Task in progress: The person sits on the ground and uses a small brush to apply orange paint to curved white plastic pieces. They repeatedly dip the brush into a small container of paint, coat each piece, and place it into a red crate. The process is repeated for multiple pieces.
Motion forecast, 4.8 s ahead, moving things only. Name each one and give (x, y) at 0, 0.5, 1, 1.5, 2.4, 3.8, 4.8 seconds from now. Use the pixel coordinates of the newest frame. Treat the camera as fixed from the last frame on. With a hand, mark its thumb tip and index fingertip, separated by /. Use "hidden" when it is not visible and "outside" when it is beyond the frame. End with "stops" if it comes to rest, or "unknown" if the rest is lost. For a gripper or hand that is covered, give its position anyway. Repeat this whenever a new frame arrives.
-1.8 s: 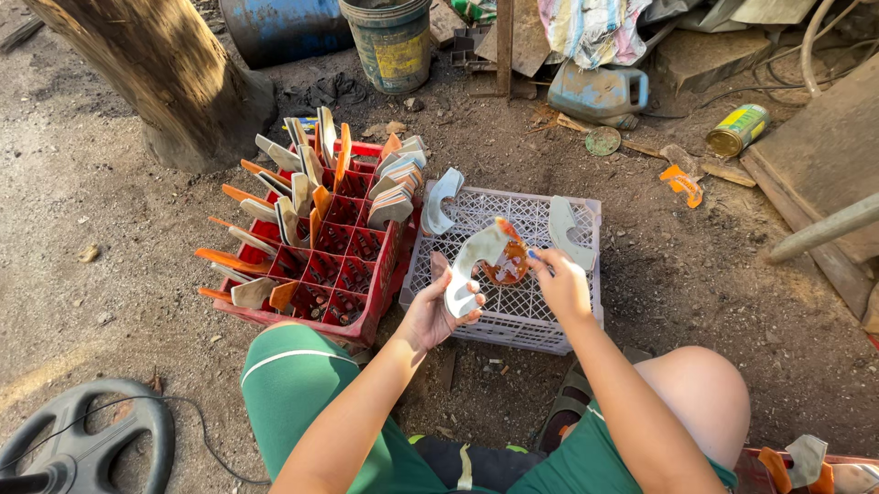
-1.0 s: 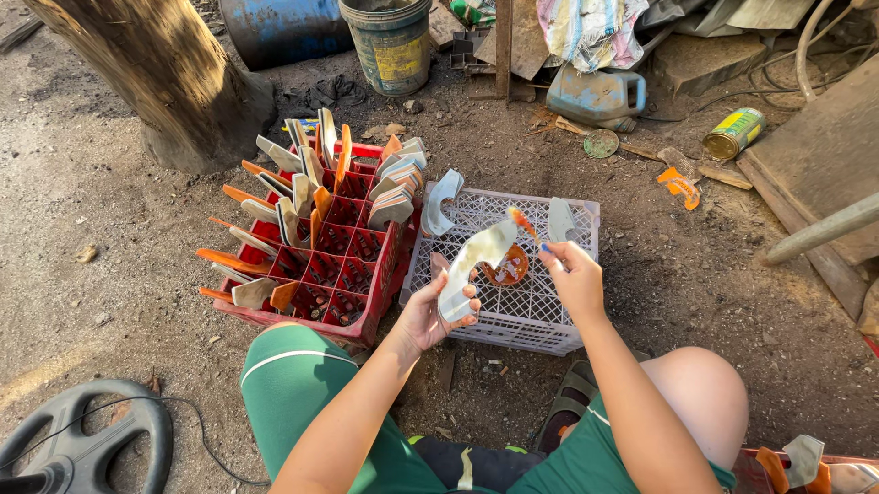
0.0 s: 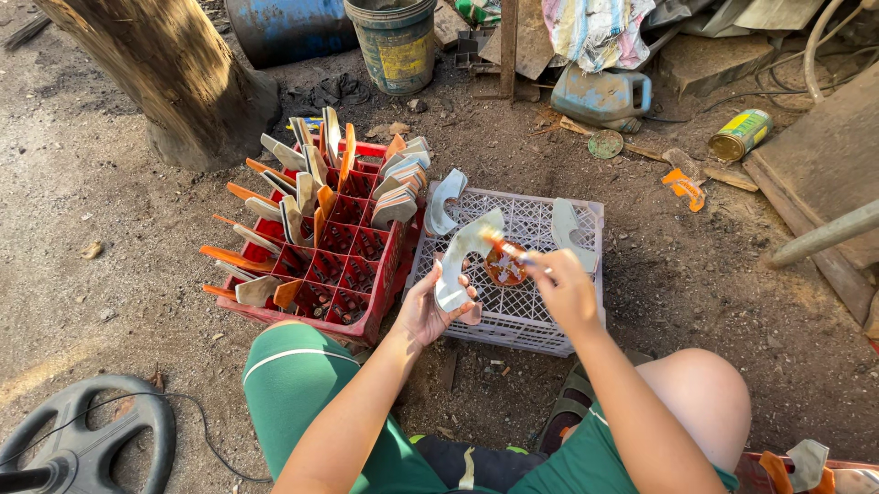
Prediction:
blue and white toothbrush with orange-stained head: (522, 257) (540, 247) (518, 260) (500, 274) (538, 247) (530, 265) (523, 269)
curved white plastic piece: (460, 248) (463, 251) (460, 249) (465, 251) (482, 241) (471, 260) (487, 252)
left hand: (434, 261)/(465, 261) (435, 263)/(466, 264) (436, 263)/(465, 263) (440, 264)/(463, 265) (467, 276)/(466, 263) (453, 303)/(443, 262) (460, 284)/(463, 261)
right hand: (532, 267)/(533, 257) (540, 257)/(546, 247) (516, 272)/(519, 263) (506, 283)/(505, 277) (516, 269)/(517, 269) (532, 268)/(533, 263) (525, 276)/(525, 268)

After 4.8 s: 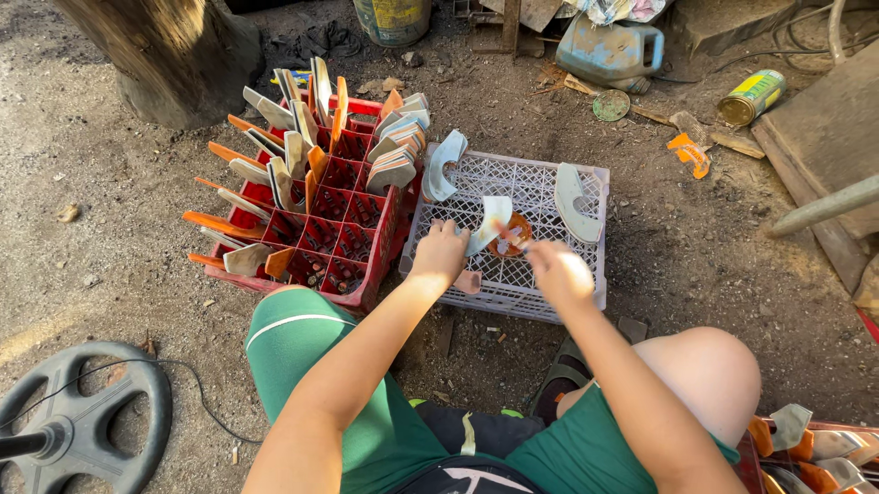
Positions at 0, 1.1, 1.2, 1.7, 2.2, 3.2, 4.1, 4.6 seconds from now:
blue and white toothbrush with orange-stained head: (527, 247) (547, 237) (540, 244) (531, 238) (529, 239) (528, 247) (545, 227) (510, 251)
curved white plastic piece: (489, 228) (487, 239) (481, 239) (472, 233) (487, 233) (472, 215) (458, 239) (472, 236)
left hand: (459, 260)/(463, 237) (448, 275)/(458, 249) (446, 271)/(450, 240) (439, 258)/(445, 238) (447, 259)/(462, 234) (445, 255)/(445, 214) (443, 239)/(466, 244) (455, 237)/(477, 240)
right hand: (529, 254)/(529, 246) (550, 242)/(550, 235) (545, 249)/(546, 243) (534, 245)/(537, 238) (529, 253)/(528, 245) (534, 256)/(533, 247) (549, 236)/(552, 225) (520, 254)/(522, 243)

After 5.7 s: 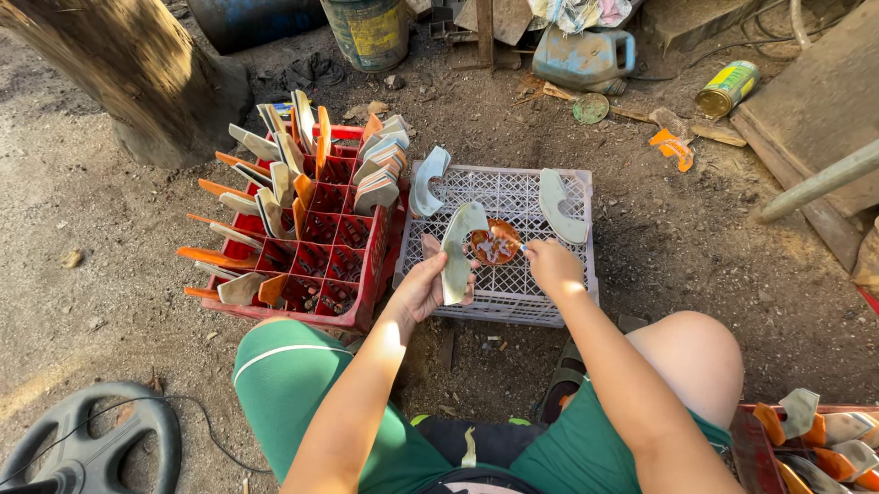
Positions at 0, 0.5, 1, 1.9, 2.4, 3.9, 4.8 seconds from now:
blue and white toothbrush with orange-stained head: (525, 248) (525, 237) (517, 237) (526, 249) (511, 225) (501, 257) (493, 270)
curved white plastic piece: (456, 247) (454, 242) (456, 242) (441, 238) (450, 243) (420, 246) (302, 233)
left hand: (441, 250)/(462, 248) (440, 248)/(461, 245) (442, 250)/(464, 249) (423, 250)/(449, 244) (436, 250)/(460, 249) (417, 260)/(432, 245) (285, 249)/(303, 218)
right hand: (529, 252)/(530, 250) (528, 247)/(530, 238) (514, 249)/(518, 240) (527, 252)/(528, 245) (512, 240)/(512, 229) (500, 239)/(512, 224) (336, 226)/(339, 211)

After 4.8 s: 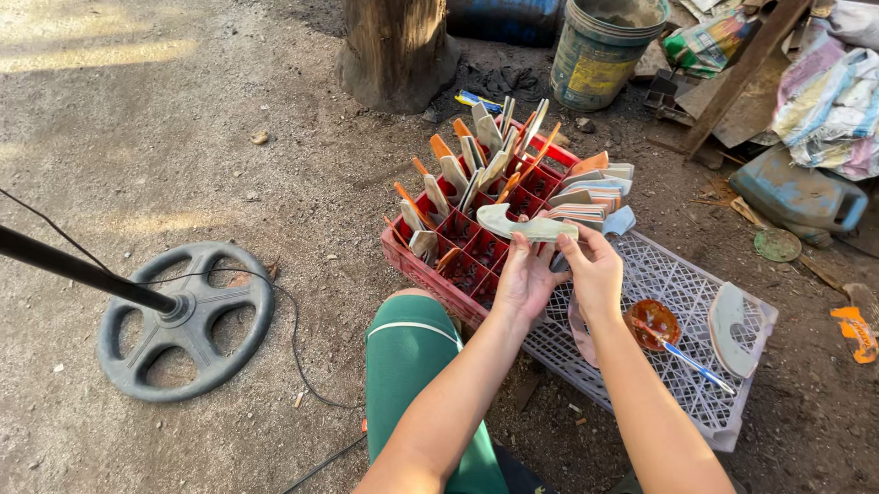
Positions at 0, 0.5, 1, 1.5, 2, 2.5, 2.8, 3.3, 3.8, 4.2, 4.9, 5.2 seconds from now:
curved white plastic piece: (525, 228) (518, 221) (515, 207) (470, 200) (456, 199) (455, 206) (455, 208) (449, 216) (453, 215) (458, 208) hidden hidden
left hand: (512, 235)/(525, 214) (512, 238)/(524, 210) (515, 246)/(539, 223) (561, 285)/(557, 277) (555, 280)/(564, 275) (551, 269)/(563, 271) (556, 268)/(566, 271) (552, 263)/(567, 268) (552, 269)/(564, 274) (551, 266)/(562, 266) (475, 192)/(477, 184) (475, 190)/(476, 186)
right hand: (563, 237)/(565, 224) (562, 245)/(574, 227) (556, 206)/(560, 198) (486, 179)/(492, 178) (459, 180)/(470, 178) (450, 197)/(468, 178) (453, 200)/(466, 179) (447, 210)/(459, 183) (453, 200)/(461, 189) (459, 180)/(456, 175) (717, 347)/(717, 341) (713, 345)/(712, 337)

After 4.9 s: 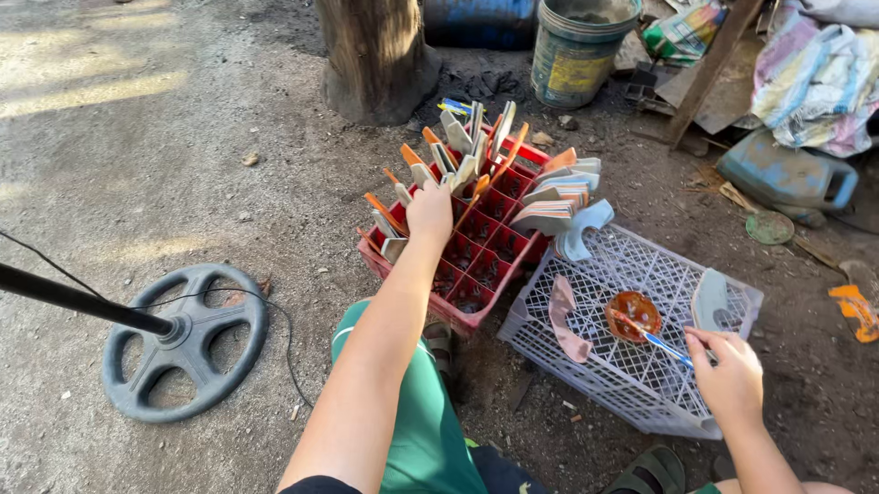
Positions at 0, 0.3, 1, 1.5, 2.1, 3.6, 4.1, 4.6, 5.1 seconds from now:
left hand: (442, 198)/(444, 190) (442, 196)/(443, 192) (444, 199)/(440, 192) (435, 188)/(442, 172) (454, 211)/(443, 191) (441, 205)/(436, 193) (442, 201)/(436, 188) (441, 198)/(444, 189) (438, 171)/(438, 164)
right hand: (690, 337)/(690, 330) (688, 335)/(687, 327) (685, 335)/(683, 329) (681, 337)/(680, 331) (679, 339)/(676, 334) (673, 340)/(671, 334) (672, 338)/(670, 332) (590, 293)/(589, 287) (483, 220)/(483, 217)

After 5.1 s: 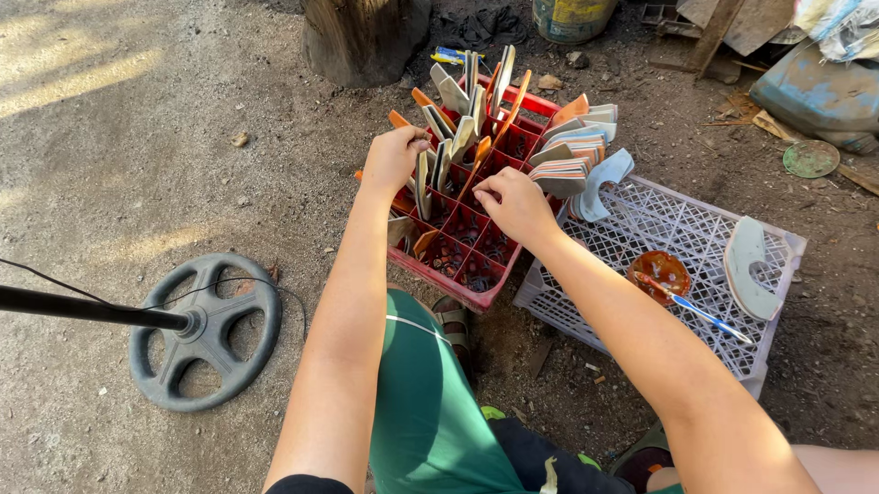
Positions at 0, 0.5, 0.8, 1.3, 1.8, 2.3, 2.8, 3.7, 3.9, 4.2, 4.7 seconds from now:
blue and white toothbrush with orange-stained head: (692, 307) (692, 307) (692, 307) (692, 307) (692, 307) (674, 296) (675, 292) (689, 311) (680, 310) (662, 299) (698, 296)
curved pink plastic piece: (581, 290) (581, 290) (581, 290) (579, 288) (607, 314) (592, 274) (604, 275) (643, 275) (645, 276) (645, 272) (644, 263)
left hand: (424, 142)/(424, 133) (421, 174)/(429, 165) (419, 173)/(421, 162) (468, 194)/(469, 182) (605, 292)/(615, 304) (589, 279)/(595, 291) (600, 288)/(607, 289) (611, 271)/(625, 276) (616, 271)/(629, 279) (614, 269)/(627, 274) (606, 259)/(621, 266)
right hand: (478, 195)/(478, 192) (483, 202)/(484, 199) (540, 229)/(539, 223) (570, 325)/(582, 294) (640, 327)/(633, 312) (676, 313)/(688, 301) (677, 300)/(684, 286) (693, 317)/(700, 304) (692, 314)/(697, 305) (680, 314)/(678, 303) (701, 311)/(703, 302)

